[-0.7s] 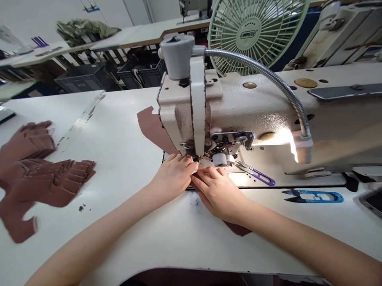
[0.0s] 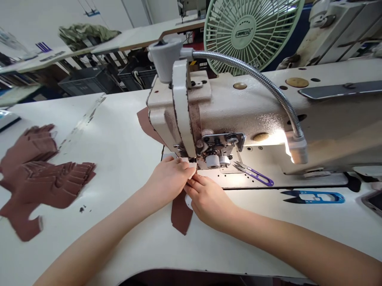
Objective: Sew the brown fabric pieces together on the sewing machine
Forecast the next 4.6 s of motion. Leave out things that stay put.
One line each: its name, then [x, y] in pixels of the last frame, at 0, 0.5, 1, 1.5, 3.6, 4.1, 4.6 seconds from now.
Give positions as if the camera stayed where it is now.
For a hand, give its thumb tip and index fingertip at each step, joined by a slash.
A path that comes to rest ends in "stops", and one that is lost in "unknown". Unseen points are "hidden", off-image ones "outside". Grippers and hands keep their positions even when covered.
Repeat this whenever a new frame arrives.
long brown fabric piece: [181, 189] [179, 181] [174, 168] [178, 151] [197, 216] [207, 275] outside
left hand: [183, 173]/[186, 178] [186, 168]/[187, 172] [184, 166]/[186, 174] [185, 163]/[189, 166] [169, 233]/[179, 199] outside/[170, 264] outside
right hand: [192, 195]/[183, 187] [178, 210]/[177, 183] [171, 209]/[175, 181] [172, 195]/[177, 172] unknown

